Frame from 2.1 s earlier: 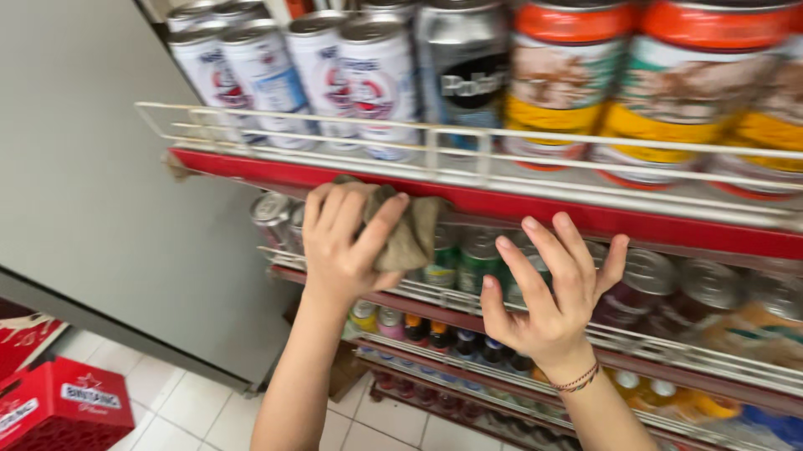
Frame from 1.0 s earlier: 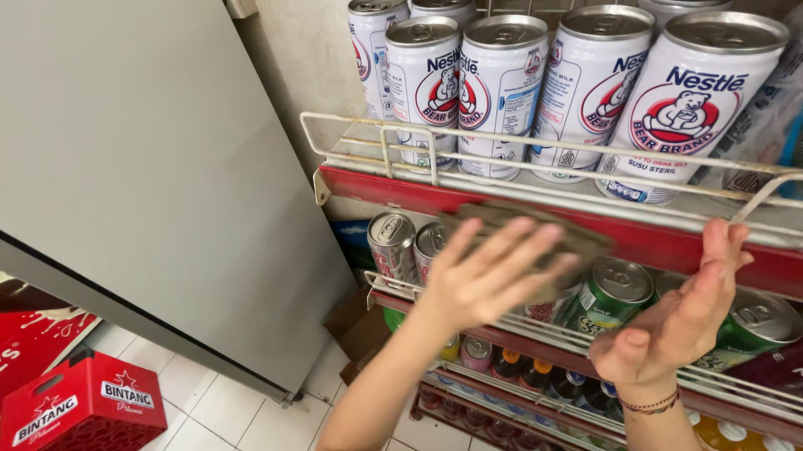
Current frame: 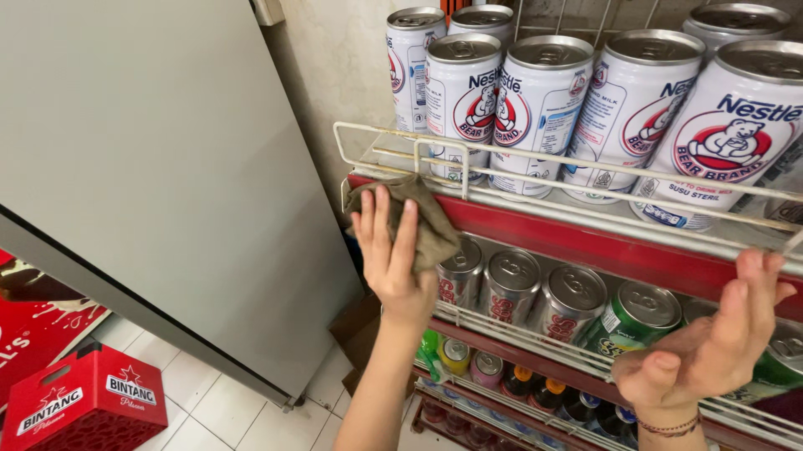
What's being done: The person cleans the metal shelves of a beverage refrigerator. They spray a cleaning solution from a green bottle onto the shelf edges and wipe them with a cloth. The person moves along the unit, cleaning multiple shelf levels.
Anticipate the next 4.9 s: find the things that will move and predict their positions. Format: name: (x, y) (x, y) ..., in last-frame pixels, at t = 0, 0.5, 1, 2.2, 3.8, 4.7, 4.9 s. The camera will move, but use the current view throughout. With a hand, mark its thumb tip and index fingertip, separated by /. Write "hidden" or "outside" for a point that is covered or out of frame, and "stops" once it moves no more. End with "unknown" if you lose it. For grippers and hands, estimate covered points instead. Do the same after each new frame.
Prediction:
olive-brown cleaning cloth: (412, 223) (750, 306) (446, 231) (581, 263) outside hidden hidden
left hand: (418, 239)/(414, 205) (776, 358)/outside (453, 243)/(447, 207) (586, 274)/(644, 265) (673, 3)/outside unknown
right hand: (670, 349)/(740, 273) outside (717, 303)/(779, 286) (718, 309)/(772, 300) outside unknown

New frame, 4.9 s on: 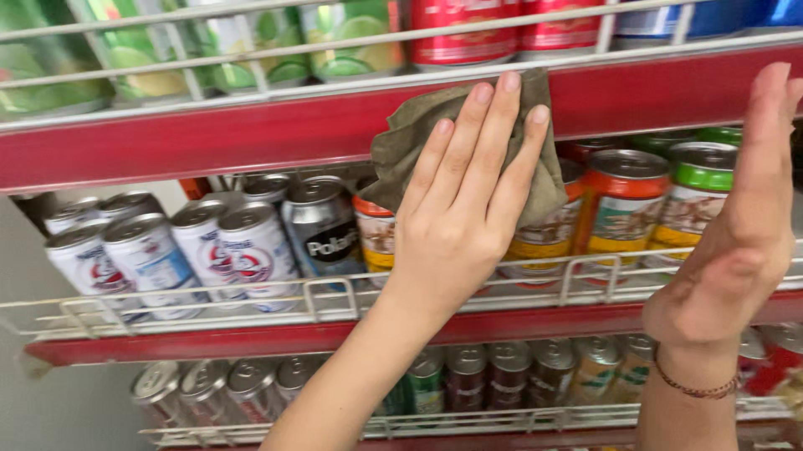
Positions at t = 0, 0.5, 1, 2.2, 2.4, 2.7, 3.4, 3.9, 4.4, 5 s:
olive-brown cleaning cloth: (467, 148) outside outside outside (657, 134) (566, 231) (536, 445) (709, 438) (698, 441) (486, 445)
left hand: (504, 163)/(537, 101) outside outside outside (647, 150)/(722, 78) (549, 288)/(592, 239) outside/(584, 440) outside/(775, 443) outside/(752, 440) outside/(521, 443)
right hand: (756, 260)/(763, 95) outside outside outside outside outside outside outside outside outside

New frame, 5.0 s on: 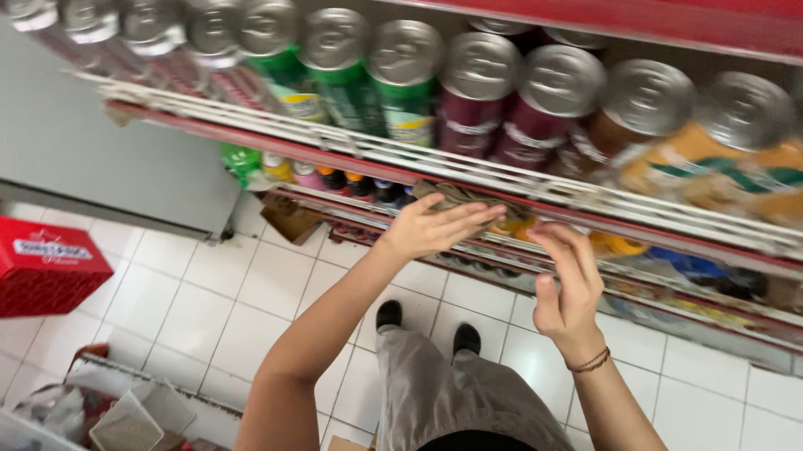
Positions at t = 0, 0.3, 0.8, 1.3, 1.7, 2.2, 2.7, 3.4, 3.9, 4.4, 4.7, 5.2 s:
olive-brown cleaning cloth: (462, 198) (337, 166) (180, 140) (189, 160) (224, 162) (244, 167) (171, 147) (380, 206) (567, 258) (734, 299) outside (669, 255)
left hand: (477, 220)/(500, 208) (362, 190)/(373, 174) (212, 154)/(216, 132) (209, 183)/(183, 142) (237, 176)/(237, 146) (252, 189)/(250, 159) (194, 181)/(192, 138) (393, 226)/(410, 196) (585, 277)/(609, 255) (764, 328)/(777, 307) outside (675, 288)/(723, 280)
right hand: (541, 268)/(535, 234) (410, 232)/(411, 204) (298, 190)/(292, 159) (320, 197)/(305, 162) (325, 205)/(307, 174) (327, 205)/(312, 177) (314, 207)/(298, 176) (445, 252)/(443, 228) (629, 335)/(647, 322) (783, 443)/outside outside (802, 425)/outside

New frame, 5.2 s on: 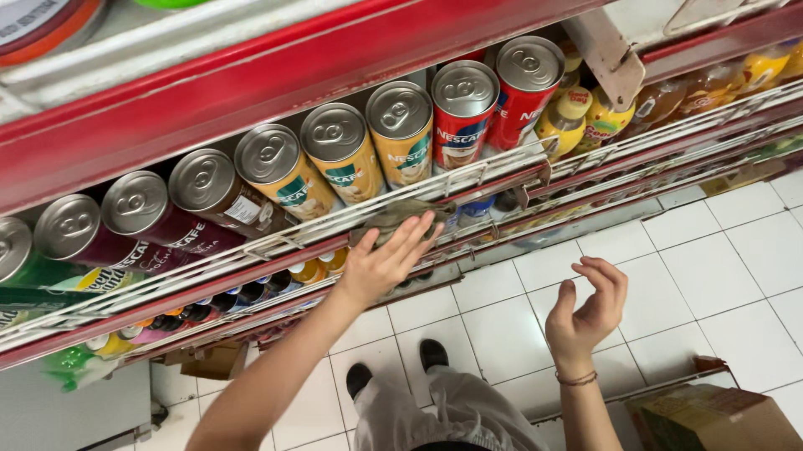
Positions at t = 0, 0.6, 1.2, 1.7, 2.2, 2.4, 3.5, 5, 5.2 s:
olive-brown cleaning cloth: (399, 223) (513, 182) (419, 266) (434, 236) (515, 211) (525, 205) (504, 176) outside (30, 427)
left hand: (424, 243)/(441, 218) (536, 213)/(561, 189) (426, 288)/(417, 249) (451, 249)/(458, 219) (522, 222)/(537, 188) (536, 216)/(556, 183) (519, 206)/(539, 178) outside (3, 441)/(15, 417)
right hand: (569, 281)/(576, 267) (578, 241)/(585, 228) (508, 213)/(504, 196) (504, 232)/(502, 233) (537, 230)/(553, 214) (546, 234)/(567, 222) (529, 245)/(532, 239) (133, 394)/(124, 386) (140, 391)/(133, 380)

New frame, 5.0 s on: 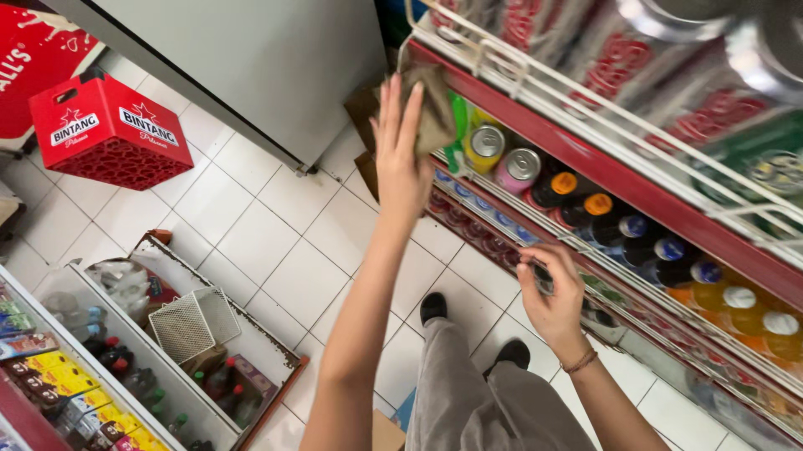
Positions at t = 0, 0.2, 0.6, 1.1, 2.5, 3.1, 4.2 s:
olive-brown cleaning cloth: (424, 110) (401, 180) (442, 246) (487, 254) (437, 154) (438, 151) (433, 160)
green spray bottle: (457, 129) (457, 129) (457, 129) (457, 129) (337, 247) (361, 246) (401, 254)
left hand: (411, 148)/(407, 96) (385, 173)/(390, 153) (418, 230)/(425, 205) (450, 190)/(422, 141) (330, 250)/(331, 259) (358, 252)/(354, 252) (392, 243)/(384, 257)
right hand: (523, 266)/(527, 253) (498, 251)/(500, 235) (462, 239)/(454, 223) (509, 256)/(498, 240) (438, 140)/(433, 134) (443, 143)/(436, 148) (411, 266)/(412, 211)

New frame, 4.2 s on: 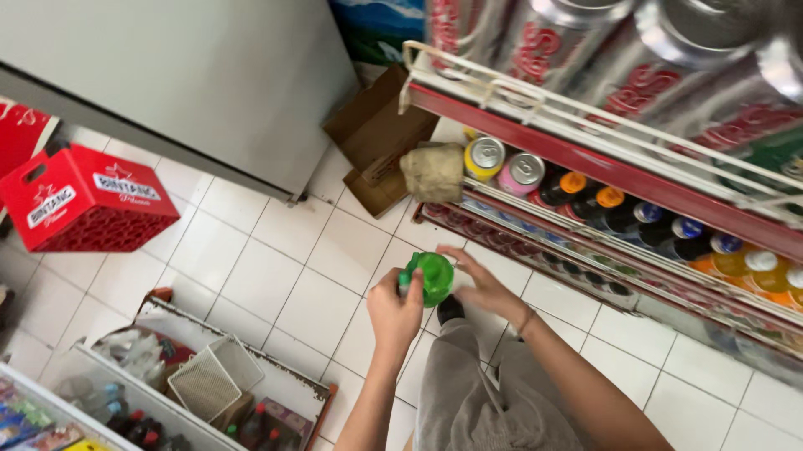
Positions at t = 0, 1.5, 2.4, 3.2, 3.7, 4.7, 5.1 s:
olive-brown cleaning cloth: (434, 172) (434, 172) (434, 172) (434, 172) (434, 172) (433, 175) (407, 237)
green spray bottle: (428, 278) (674, 392) outside (629, 376) (532, 332) (500, 276) (468, 251)
left hand: (419, 272)/(413, 286) (679, 331)/(664, 323) outside (601, 300)/(587, 306) (515, 263)/(505, 268) (413, 169)/(410, 165) (395, 236)/(404, 214)
right hand: (444, 291)/(433, 236) (703, 426)/(713, 395) outside/(795, 433) (593, 389)/(604, 325) (513, 351)/(514, 286) (493, 302)/(511, 242) (467, 284)/(477, 225)

